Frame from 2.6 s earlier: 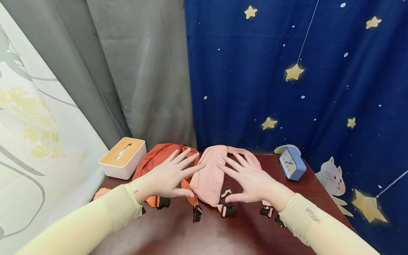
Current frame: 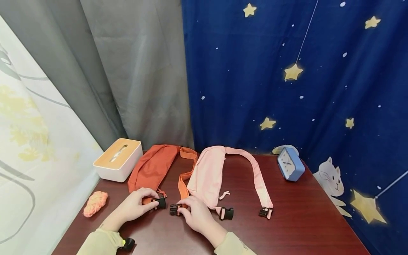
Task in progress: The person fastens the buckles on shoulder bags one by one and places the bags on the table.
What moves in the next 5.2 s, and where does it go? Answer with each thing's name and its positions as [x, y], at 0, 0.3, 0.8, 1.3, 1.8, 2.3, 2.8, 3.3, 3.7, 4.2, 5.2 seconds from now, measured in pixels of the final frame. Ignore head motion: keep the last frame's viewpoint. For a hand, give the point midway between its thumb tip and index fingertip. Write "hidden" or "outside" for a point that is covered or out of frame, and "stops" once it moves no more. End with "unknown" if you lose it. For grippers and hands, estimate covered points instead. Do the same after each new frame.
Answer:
left hand: [154, 202] [154, 202] [154, 203] [154, 203] [154, 203] [154, 203] [155, 203] [155, 202] [155, 203] [156, 203] [191, 192]
right hand: [173, 208] [171, 201] [166, 202] [165, 202] [163, 202] [162, 202] [161, 201] [160, 202] [161, 202] [160, 202] [209, 186]

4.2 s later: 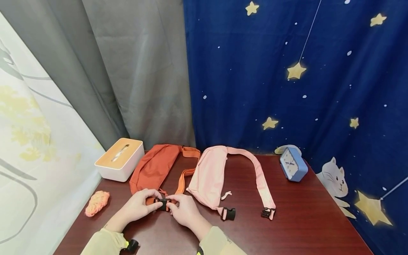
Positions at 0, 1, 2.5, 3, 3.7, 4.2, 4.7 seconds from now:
left hand: [158, 203] [192, 192] [222, 214] [221, 212] stops
right hand: [162, 202] [210, 187] [256, 205] [249, 198] [236, 200] [235, 202] [232, 203]

